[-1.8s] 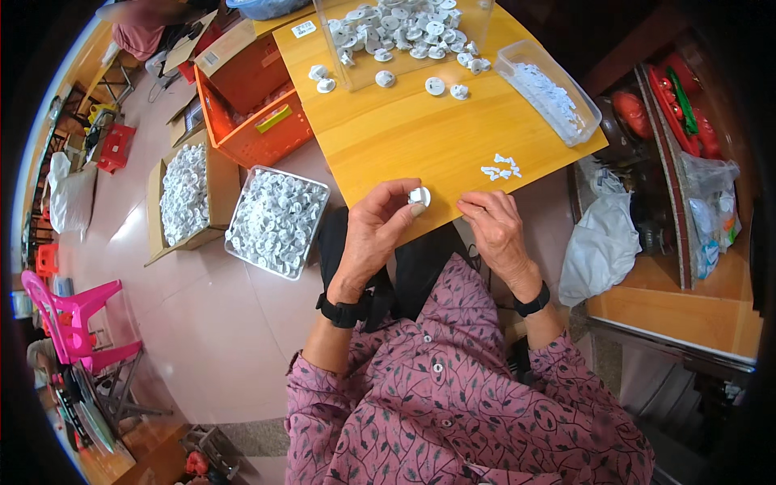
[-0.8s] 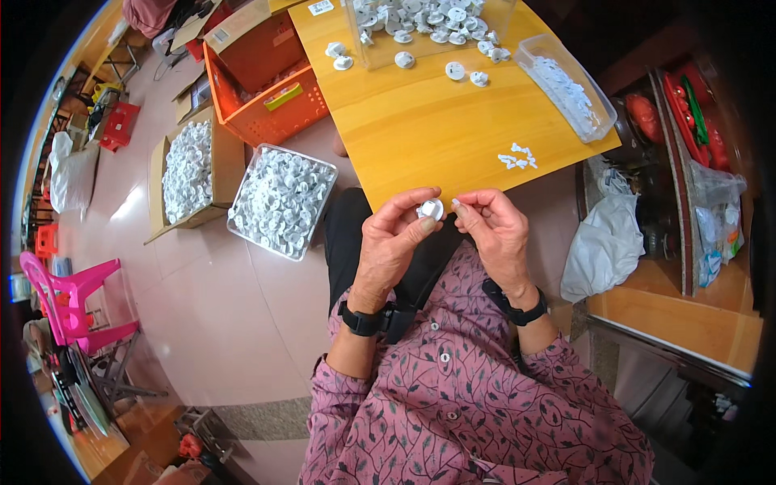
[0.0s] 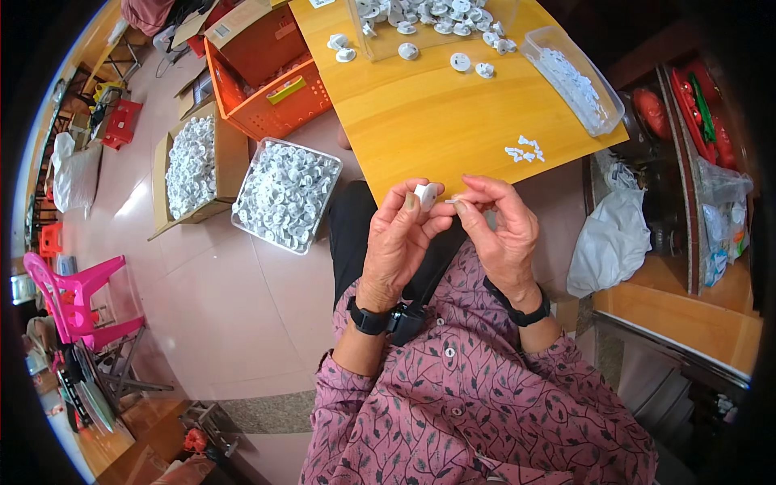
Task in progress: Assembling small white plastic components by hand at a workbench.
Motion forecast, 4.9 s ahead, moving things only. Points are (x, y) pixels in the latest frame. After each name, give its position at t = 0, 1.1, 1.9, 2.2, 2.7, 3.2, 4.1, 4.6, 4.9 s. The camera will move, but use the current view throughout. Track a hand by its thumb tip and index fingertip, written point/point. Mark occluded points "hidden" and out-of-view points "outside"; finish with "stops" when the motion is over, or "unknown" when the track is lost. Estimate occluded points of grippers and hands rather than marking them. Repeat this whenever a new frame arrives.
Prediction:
white plastic disc: (427, 195) (435, 192) (434, 209) (444, 215) (451, 223) (442, 222) (439, 223) (436, 228) (418, 227)
left hand: (409, 199)/(423, 180) (417, 192)/(429, 179) (420, 209)/(429, 188) (431, 219)/(437, 198) (442, 228)/(445, 206) (431, 225)/(437, 208) (430, 229)/(435, 211) (426, 226)/(434, 215) (407, 230)/(414, 213)
right hand: (464, 205)/(469, 181) (454, 192)/(460, 172) (456, 209)/(459, 197) (466, 218)/(472, 209) (471, 223)/(477, 216) (459, 228)/(467, 222) (454, 231)/(465, 228) (450, 231)/(451, 234) (433, 233)/(437, 234)

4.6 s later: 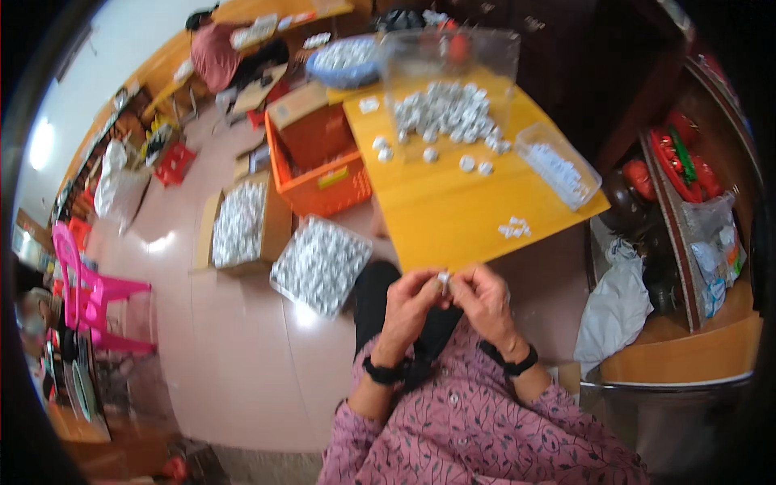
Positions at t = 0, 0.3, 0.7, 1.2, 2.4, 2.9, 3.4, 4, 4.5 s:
white plastic disc: (430, 154) (430, 154) (430, 154) (430, 154) (430, 154) (432, 177) (439, 232) (447, 253) (450, 257)
small white plastic pin: hidden hidden hidden hidden hidden hidden (496, 241) (486, 250) (476, 258)
left hand: (437, 281)/(443, 273) (423, 282)/(428, 271) (335, 283)/(338, 284) (307, 274)/(313, 278) (431, 182)/(426, 174) (431, 180)/(427, 174) (435, 239)/(434, 228) (434, 256)/(446, 243) (438, 261)/(446, 246)
right hand: (454, 282)/(454, 285) (441, 285)/(444, 287) (446, 304)/(450, 303) (455, 298)/(460, 298) (503, 235)/(503, 222) (498, 246)/(499, 240) (503, 259)/(503, 240) (500, 267)/(497, 257) (479, 261)/(475, 256)

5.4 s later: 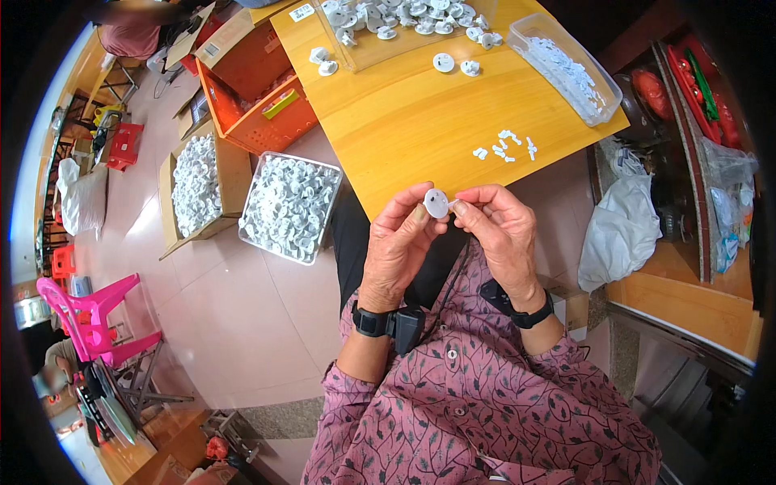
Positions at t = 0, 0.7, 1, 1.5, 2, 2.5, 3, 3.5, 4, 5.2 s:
white plastic disc: (436, 204) (439, 202) (439, 203) (437, 208) (435, 211) (434, 209) (427, 213) (320, 216) hidden hidden
left hand: (421, 211)/(427, 186) (424, 211)/(428, 188) (428, 212)/(429, 188) (430, 216)/(430, 192) (430, 217)/(431, 196) (435, 219)/(433, 195) (428, 221)/(428, 198) (316, 220)/(314, 208) (294, 236)/(293, 236) (414, 121)/(407, 114)
right hand: (462, 206)/(459, 200) (456, 204)/(457, 201) (454, 206)/(455, 205) (454, 212)/(454, 207) (452, 213)/(456, 212) (451, 213)/(454, 211) (447, 212)/(446, 212) (424, 229)/(430, 228) (441, 237)/(442, 236) (494, 178)/(493, 172)

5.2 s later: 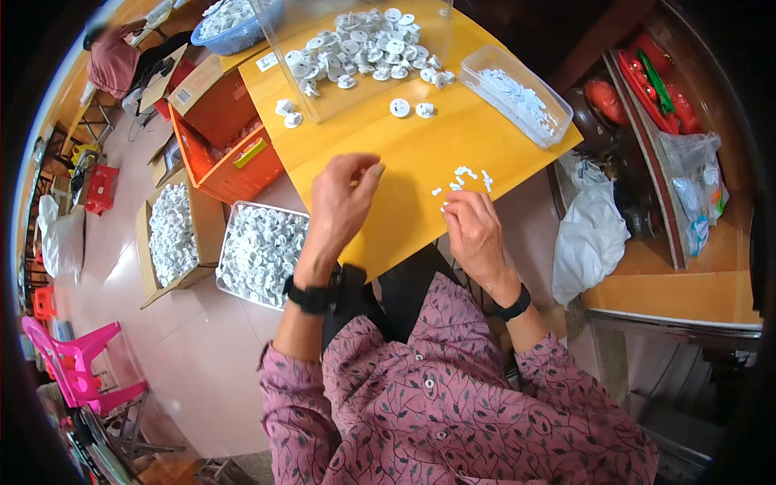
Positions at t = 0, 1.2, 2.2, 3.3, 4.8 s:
white plastic disc: (400, 108) hidden (366, 225) (370, 259) (385, 263)
small white plastic pin: (444, 209) hidden hidden (420, 244) (402, 261)
left hand: (375, 168)/(368, 161) (406, 141)/(411, 114) (365, 232)/(365, 205) (370, 262)/(368, 235) (371, 267)/(378, 249)
right hand: (454, 213)/(453, 208) (430, 213)/(429, 197) (412, 267)/(411, 237) (426, 245)/(423, 238) (407, 260)/(408, 254)

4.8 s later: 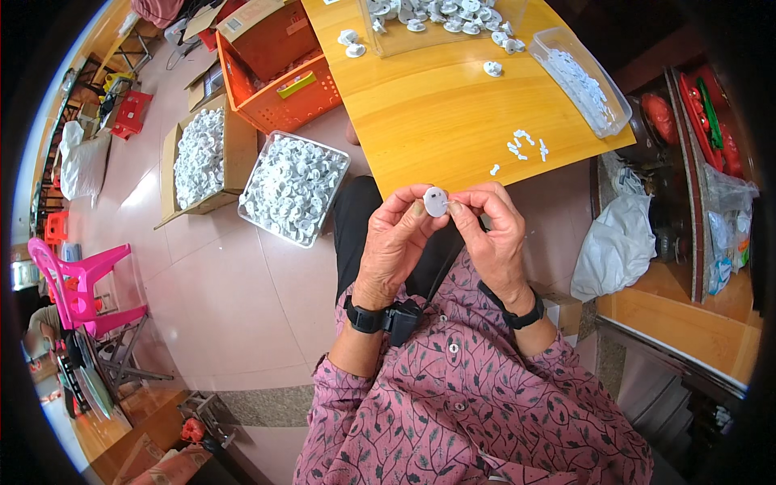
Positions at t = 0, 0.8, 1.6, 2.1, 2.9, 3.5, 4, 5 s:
left hand: (417, 205)/(427, 189) (420, 205)/(423, 188) (424, 212)/(423, 191) (427, 213)/(425, 195) (304, 210)/(306, 206) (281, 186)/(279, 187) (292, 191)/(291, 190) (491, 90)/(489, 70)
right hand: (456, 205)/(457, 200) (450, 206)/(454, 203) (449, 208)/(453, 202) (444, 211)/(449, 207) (442, 232)/(447, 228) (457, 234)/(461, 230) (479, 223)/(483, 219) (496, 202)/(493, 185)

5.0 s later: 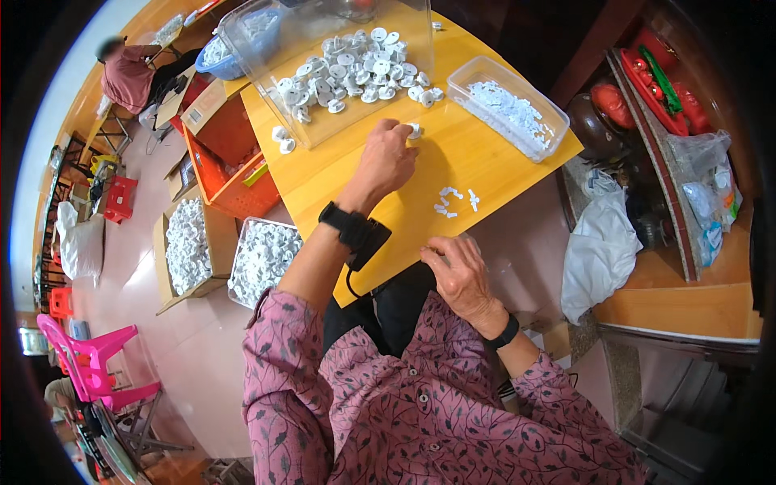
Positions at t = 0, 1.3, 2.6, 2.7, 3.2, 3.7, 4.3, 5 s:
small white plastic pin: hidden (416, 243) (412, 296) (414, 295) hidden hidden (419, 247) (439, 244)
white plastic disc: hidden hidden hidden hidden hidden hidden (337, 108) (355, 170)
left hand: (414, 152)/(410, 131) (384, 251)/(387, 235) (413, 304)/(414, 294) (413, 304)/(414, 296) (406, 287)/(405, 282) (401, 264)/(404, 265) (340, 116)/(337, 103) (365, 172)/(364, 164)
right hand: (436, 262)/(428, 248) (423, 235)/(426, 214) (418, 292)/(416, 274) (419, 293)/(417, 274) (421, 283)/(413, 273) (417, 270)/(414, 273) (432, 248)/(427, 251) (449, 249)/(440, 248)

